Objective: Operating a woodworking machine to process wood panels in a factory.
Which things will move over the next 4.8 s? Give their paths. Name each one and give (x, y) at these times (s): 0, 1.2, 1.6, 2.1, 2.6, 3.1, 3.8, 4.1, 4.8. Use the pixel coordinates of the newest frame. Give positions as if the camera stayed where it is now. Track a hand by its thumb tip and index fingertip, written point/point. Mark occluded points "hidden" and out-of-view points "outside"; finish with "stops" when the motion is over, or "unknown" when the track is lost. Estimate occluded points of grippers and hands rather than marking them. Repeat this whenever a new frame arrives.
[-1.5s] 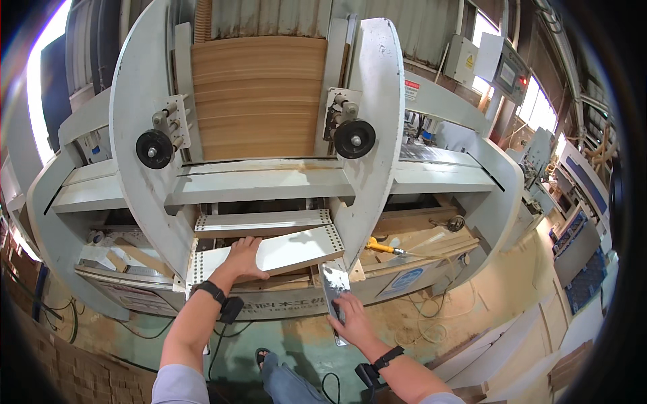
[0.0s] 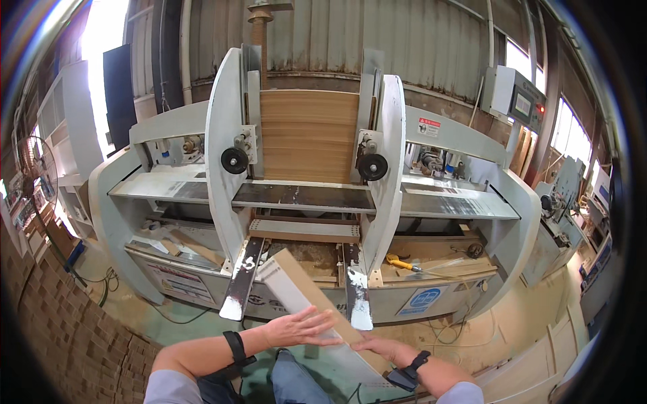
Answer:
bundle of drilled wooden boards: (321, 316) (347, 297) (275, 287) (86, 272) (18, 222) (19, 230) (20, 235) stops
left hand: (313, 331)/(340, 339) (324, 326)/(327, 325) (297, 317)/(286, 295) (95, 246)/(115, 249) (41, 246)/(50, 245) (35, 249)/(39, 252) (40, 282)/(47, 287) (91, 346)/(95, 349) (140, 369)/(144, 371)
right hand: (348, 347)/(339, 338) (370, 318)/(371, 291) (303, 332)/(301, 302) (108, 286)/(114, 261) (28, 190)/(29, 209) (20, 208)/(22, 230) (26, 222)/(28, 220) (23, 220)/(28, 225) (93, 263)/(94, 268)

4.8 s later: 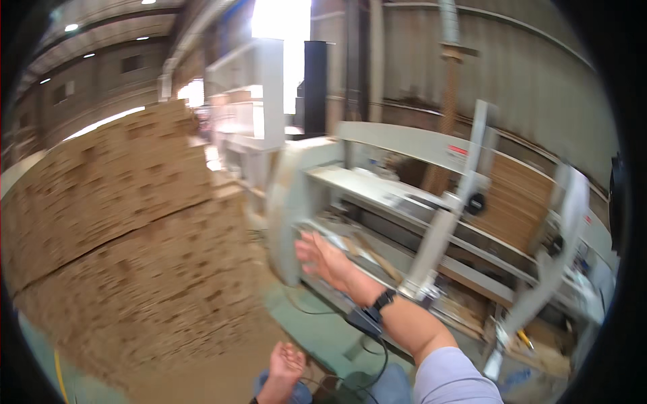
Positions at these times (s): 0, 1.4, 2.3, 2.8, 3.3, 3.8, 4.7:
left hand: (279, 343)/(286, 347) (363, 345)/(363, 347) (369, 348)/(372, 349) (364, 347)/(365, 349) (358, 346)/(360, 347) stops
right hand: (317, 235)/(302, 237) (484, 358)/(498, 353) (489, 358)/(500, 351) unknown

